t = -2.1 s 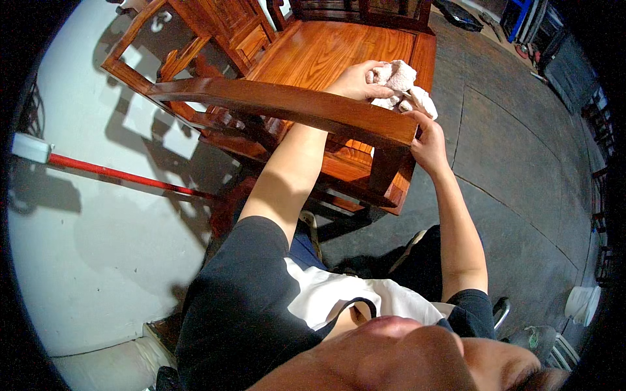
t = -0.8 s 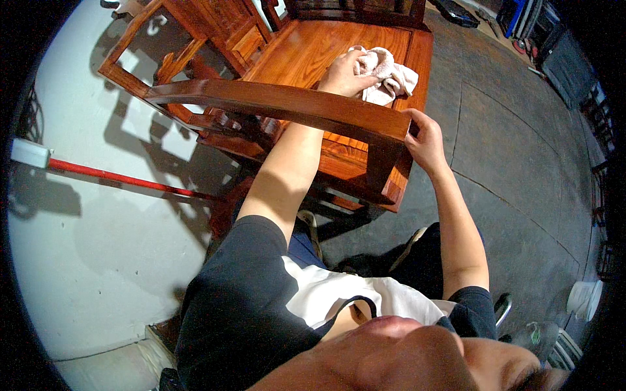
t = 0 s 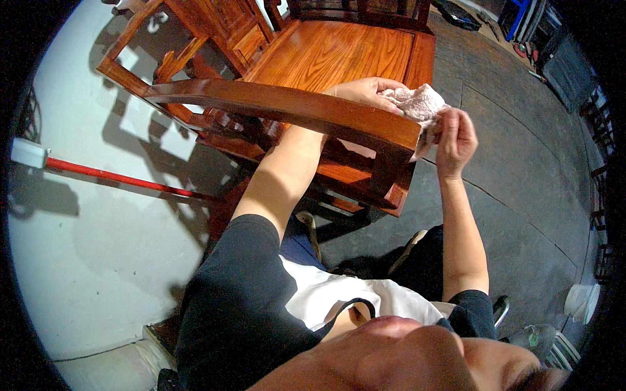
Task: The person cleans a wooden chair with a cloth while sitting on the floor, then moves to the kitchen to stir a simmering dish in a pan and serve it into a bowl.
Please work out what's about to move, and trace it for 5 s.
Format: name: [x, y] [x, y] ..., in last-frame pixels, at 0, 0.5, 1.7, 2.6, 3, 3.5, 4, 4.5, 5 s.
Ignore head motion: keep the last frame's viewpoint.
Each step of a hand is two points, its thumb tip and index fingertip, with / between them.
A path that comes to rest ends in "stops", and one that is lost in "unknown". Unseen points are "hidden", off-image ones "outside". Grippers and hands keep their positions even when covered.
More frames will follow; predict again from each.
pale pink cloth: [418, 106] [334, 61] [418, 108] [446, 194] [276, 161] [189, 135] [291, 130] [432, 64] [341, 133]
left hand: [400, 112]/[413, 102] [324, 56]/[317, 50] [358, 150]/[350, 138] [362, 166]/[352, 168] [366, 169]/[364, 156] [373, 175]/[363, 170] [363, 168]/[357, 137] [173, 86]/[180, 78] [321, 9]/[310, 3]
right hand: [451, 113]/[442, 115] [449, 105]/[445, 107] [428, 117]/[439, 99] [477, 211]/[500, 193] [278, 119]/[232, 81] [179, 84]/[168, 70] [311, 118]/[285, 59] [416, 93]/[405, 41] [325, 96]/[311, 88]

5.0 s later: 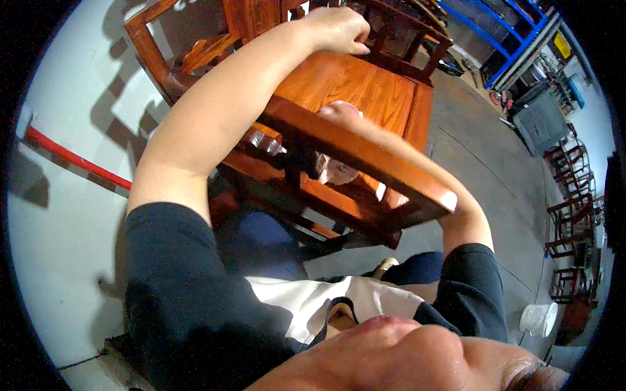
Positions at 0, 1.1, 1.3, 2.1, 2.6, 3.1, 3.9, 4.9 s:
pale pink cloth: [337, 166] [280, 107] [386, 86] [372, 120] [304, 111] [367, 86] [306, 101] [292, 102]
left hand: [366, 51]/[355, 41] [344, 87]/[328, 78] [353, 94]/[335, 84] [341, 78]/[319, 71] [356, 90]/[335, 80] [345, 89]/[325, 79] [345, 89]/[326, 80] [355, 87]/[334, 77]
right hand: [330, 128]/[316, 117] [293, 106]/[296, 86] [385, 93]/[398, 73] [376, 130]/[382, 95] [311, 155]/[294, 125] [369, 94]/[373, 66] [318, 98]/[310, 71] [297, 140]/[281, 119]

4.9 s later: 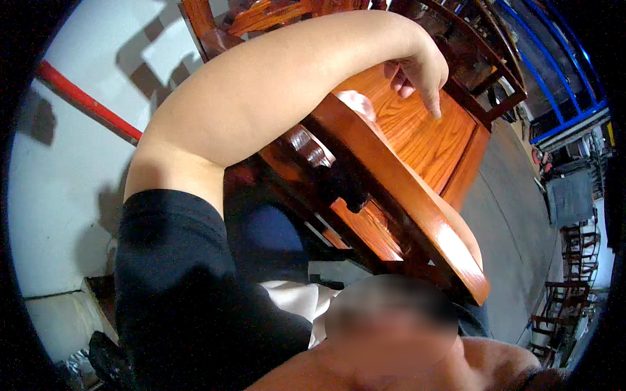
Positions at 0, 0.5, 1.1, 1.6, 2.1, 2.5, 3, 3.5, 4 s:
pale pink cloth: [356, 104] [424, 112] [442, 125] [325, 86] [440, 132] [442, 196] [420, 221] [350, 269] [358, 273]
left hand: [435, 120]/[414, 97] [425, 100]/[406, 85] [430, 137]/[410, 115] [424, 122]/[401, 100] [421, 90]/[393, 79] [409, 75]/[387, 65] [368, 47]/[356, 46] [354, 38]/[348, 34] [337, 162]/[334, 130]
right hand: [347, 146]/[338, 117] [429, 114]/[445, 93] [444, 130]/[458, 112] [301, 123]/[288, 102] [437, 142]/[453, 122] [433, 212]/[460, 192] [415, 227]/[437, 221] [346, 277]/[356, 265] [359, 277]/[370, 266]

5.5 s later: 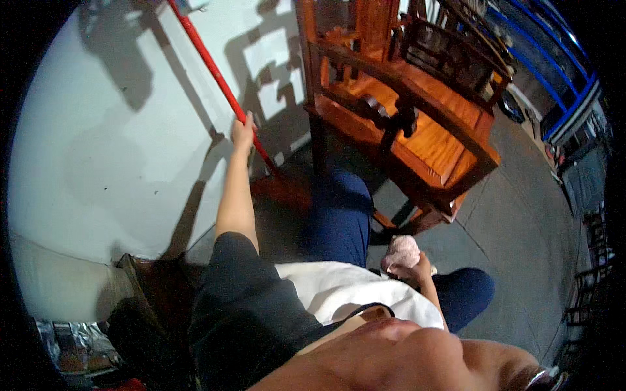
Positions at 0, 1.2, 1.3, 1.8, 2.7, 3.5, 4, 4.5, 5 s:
pale pink cloth: [402, 254] [392, 249] [390, 250] [439, 262] [444, 237] [436, 256] [444, 206] [416, 226] [447, 224]
red-handled broom: [235, 106] [158, 198] [173, 176] [345, 110] [305, 53] [306, 52] [310, 61] [313, 58] [415, 106]
left hand: [250, 113]/[251, 124] [187, 187]/[196, 202] [210, 175]/[217, 191] [341, 150]/[331, 159] [370, 23]/[357, 24] [353, 42]/[353, 56] [358, 44]/[357, 57] [362, 40]/[362, 53] [467, 116]/[454, 118]
right hand: [399, 265]/[410, 249] [392, 260]/[402, 243] [392, 261]/[404, 243] [440, 268]/[455, 251] [453, 242]/[458, 231] [446, 256]/[447, 248] [439, 210]/[438, 207] [411, 233]/[413, 231] [442, 230]/[449, 221]

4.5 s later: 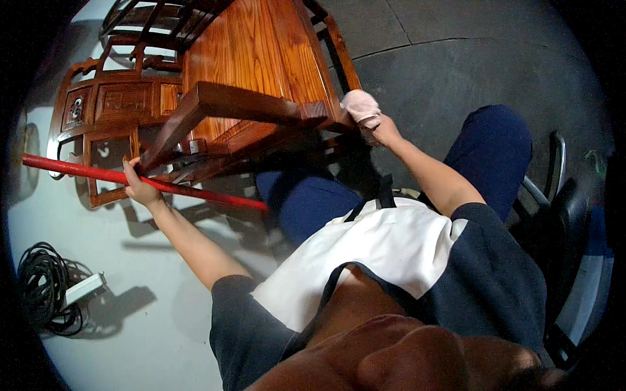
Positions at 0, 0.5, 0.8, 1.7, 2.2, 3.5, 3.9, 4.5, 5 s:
pale pink cloth: [361, 111] [355, 98] [376, 93] [313, 66] [289, 40] [349, 41] [345, 64] [355, 57] [362, 73]
red-handled broom: [147, 183] [176, 137] [154, 151] [142, 154] [142, 148] [138, 145] [142, 135] [144, 128] [159, 141]
left hand: [124, 165]/[138, 158] [168, 97]/[179, 101] [160, 111]/[165, 111] [156, 122]/[164, 118] [157, 116]/[166, 114] [160, 114]/[170, 116] [161, 103]/[171, 105] [164, 97]/[171, 95] [155, 98]/[178, 104]
right hand: [364, 123]/[366, 116] [356, 112]/[355, 91] [355, 89]/[355, 80] [312, 58]/[306, 47] [299, 24]/[298, 11] [337, 33]/[342, 22] [337, 53]/[339, 44] [334, 52]/[339, 31] [336, 70]/[338, 52]

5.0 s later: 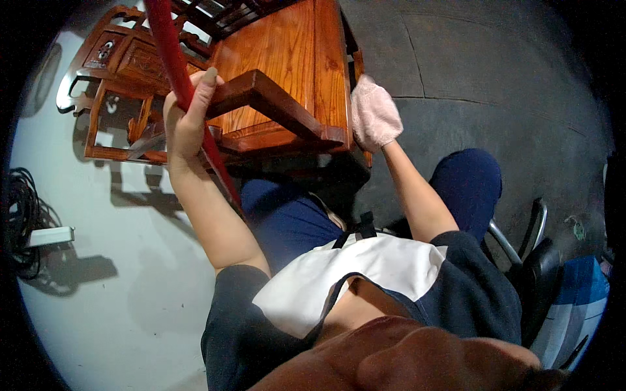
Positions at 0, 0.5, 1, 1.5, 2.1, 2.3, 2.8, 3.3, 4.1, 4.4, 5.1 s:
pale pink cloth: [375, 115] [376, 129] [367, 179] [352, 109] [346, 84] [327, 78] [356, 72] [440, 90] [359, 37] [326, 59] [315, 89]
left hand: [209, 71]/[221, 86] [215, 75]/[220, 85] [208, 79]/[215, 78] [205, 86]/[210, 86] [208, 84]/[215, 88] [220, 77]/[226, 81] [219, 80]/[221, 88] [213, 82]/[219, 90] [216, 82]/[219, 91] [215, 86]/[220, 92] [212, 87]/[217, 90]
right hand: [354, 106]/[360, 90] [356, 135]/[362, 115] [361, 175]/[364, 165] [349, 134]/[355, 114] [352, 100]/[347, 83] [345, 74]/[333, 61] [370, 70]/[365, 58] [438, 84]/[439, 76] [376, 53]/[374, 35] [335, 75]/[330, 47] [327, 115]/[306, 98]

